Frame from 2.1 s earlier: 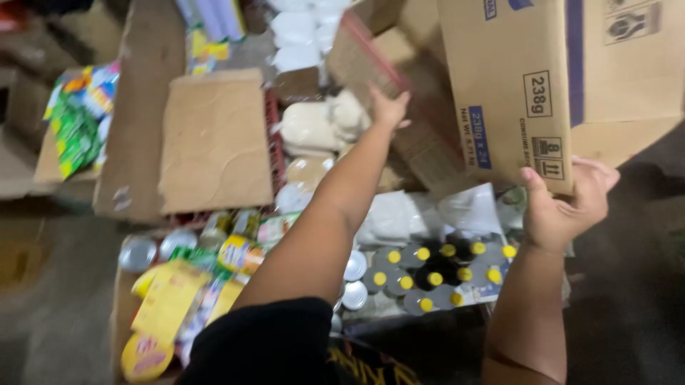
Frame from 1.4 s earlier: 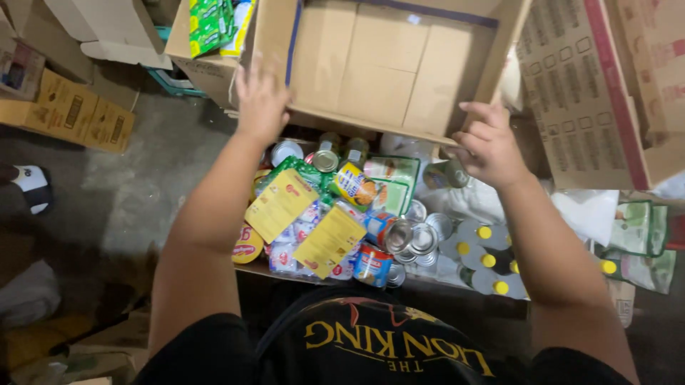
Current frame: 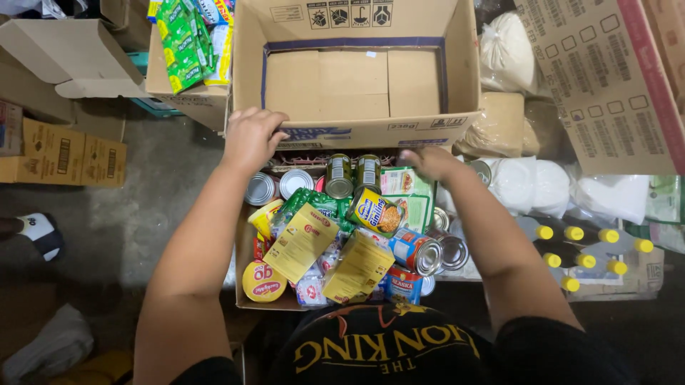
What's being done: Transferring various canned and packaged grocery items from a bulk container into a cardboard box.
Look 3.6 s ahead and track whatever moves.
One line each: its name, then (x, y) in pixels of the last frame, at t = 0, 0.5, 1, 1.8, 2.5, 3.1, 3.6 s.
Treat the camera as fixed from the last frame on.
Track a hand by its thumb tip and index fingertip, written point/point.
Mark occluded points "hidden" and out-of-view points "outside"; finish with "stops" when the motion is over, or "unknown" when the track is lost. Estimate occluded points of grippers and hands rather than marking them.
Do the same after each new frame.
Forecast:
open cardboard box with blue tape: (355, 73) (353, 77) (357, 78) (358, 79) (359, 81) (358, 87) (358, 92)
left hand: (285, 134)/(284, 121) (271, 135)/(284, 129) (286, 137)/(288, 127) (289, 129)/(281, 120) (300, 141)/(296, 109) (314, 147)/(312, 107) (315, 149)/(313, 110)
right hand: (402, 155)/(408, 158) (466, 152)/(469, 149) (395, 138)/(400, 140) (422, 127)/(427, 121) (410, 123)/(419, 120) (391, 131)/(395, 129) (391, 130)/(391, 123)

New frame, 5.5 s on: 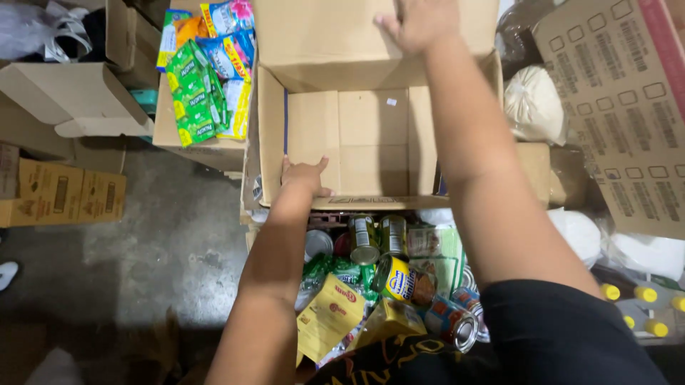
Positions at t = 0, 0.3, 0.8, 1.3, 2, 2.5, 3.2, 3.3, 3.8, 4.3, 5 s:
open cardboard box with blue tape: (375, 128) (373, 129) (373, 124) (380, 127) (379, 134) (381, 134) (375, 139) (379, 141) (376, 132) (402, 138) (418, 123)
left hand: (332, 197)/(326, 155) (331, 197)/(327, 156) (331, 193)/(327, 153) (333, 192)/(327, 151) (370, 193)/(347, 188) (377, 190)/(351, 188) (307, 159)/(308, 153) (276, 160)/(277, 148) (272, 164)/(262, 136) (297, 148)/(281, 116) (307, 124)/(279, 100)
right hand: (373, 16)/(395, 1) (386, 74)/(397, 17) (432, 163)/(434, 140) (531, 130)/(521, 106) (482, 171)/(513, 114) (488, 177)/(516, 116) (406, 148)/(420, 134) (381, 156)/(388, 143) (277, 127)/(265, 137) (304, 116)/(303, 145) (339, 108)/(334, 120)

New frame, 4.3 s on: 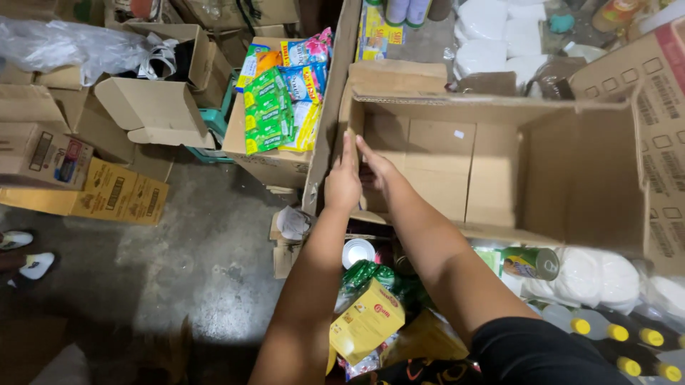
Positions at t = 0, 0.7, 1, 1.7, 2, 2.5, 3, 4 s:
open cardboard box with blue tape: (449, 166) (467, 152) (467, 165) (451, 156) (458, 155) (462, 172) (429, 180) (419, 191)
left hand: (352, 163)/(344, 133) (365, 142)/(342, 120) (354, 132)/(348, 130) (355, 167)/(353, 140) (349, 152)/(339, 133) (339, 182)/(338, 146) (310, 178)/(295, 161) (366, 251)/(336, 198)
right hand: (359, 137)/(350, 164) (398, 132)/(389, 143) (393, 137)/(364, 127) (417, 201)/(430, 206) (442, 160)/(455, 168) (468, 272)/(459, 262) (516, 255)/(506, 253) (492, 279)/(478, 272)

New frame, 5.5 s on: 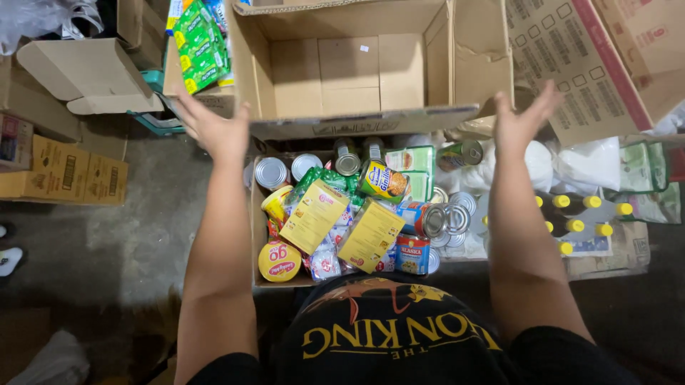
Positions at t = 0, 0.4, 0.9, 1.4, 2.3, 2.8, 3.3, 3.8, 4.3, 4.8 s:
open cardboard box with blue tape: (353, 66) (362, 59) (360, 62) (351, 31) (359, 51) (364, 55) (359, 54) (357, 50) (361, 63) (362, 59)
left hand: (244, 103)/(192, 84) (226, 32)/(229, 51) (226, 47)/(224, 53) outside (251, 111)/(266, 110) (265, 134)/(262, 103) (244, 106)/(255, 109) (308, 133)/(310, 90) (296, 129)/(300, 130) (345, 70)/(351, 17)
right hand: (498, 95)/(532, 80) (514, 41)/(501, 51) (510, 70)/(500, 79) unknown

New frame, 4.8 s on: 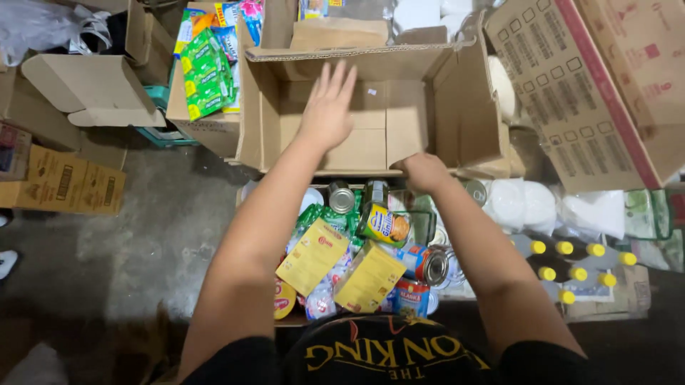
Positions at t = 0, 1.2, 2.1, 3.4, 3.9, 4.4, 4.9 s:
open cardboard box with blue tape: (362, 109) (361, 103) (362, 114) (355, 141) (360, 112) stops
blue and red milk can: (423, 263) (423, 263) (423, 263) (423, 263) (423, 263) (423, 250) (438, 194)
left hand: (344, 119)/(353, 72) (341, 94)/(351, 62) (270, 144)/(204, 111) (274, 165)/(242, 141) (361, 252)/(357, 222) (383, 238)/(386, 199) (401, 243)/(399, 181)
right hand: (413, 186)/(392, 168) (424, 146)/(427, 115) (451, 148)/(487, 116) (458, 164)/(480, 136) (425, 288)/(427, 240) (427, 264)/(438, 224) (465, 188)/(440, 177)

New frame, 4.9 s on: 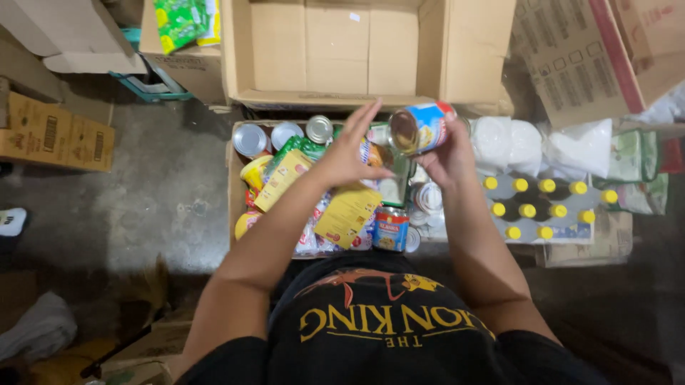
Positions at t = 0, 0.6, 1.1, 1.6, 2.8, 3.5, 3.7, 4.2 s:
blue and red milk can: (422, 127) (326, 92) (272, 68) stops
small gold can: (319, 129) (319, 129) hidden hidden (313, 120) (309, 114) (303, 111) (325, 78)
small gold can: hidden hidden hidden hidden (360, 123) (346, 117) (351, 107) (401, 86)
left hand: (383, 180)/(380, 112) (266, 98)/(261, 79) (269, 101)/(253, 73) (261, 152)/(265, 130) (309, 115)/(322, 116) (317, 116)/(311, 100) (308, 111)/(307, 103) (332, 103)/(307, 60)
right hand: (450, 118)/(425, 110) (344, 64)/(324, 80) (264, 85)/(261, 45) (289, 112)/(296, 109) (350, 138)/(373, 120) (352, 120)/(359, 95) (373, 96)/(372, 84) (431, 72)/(407, 69)

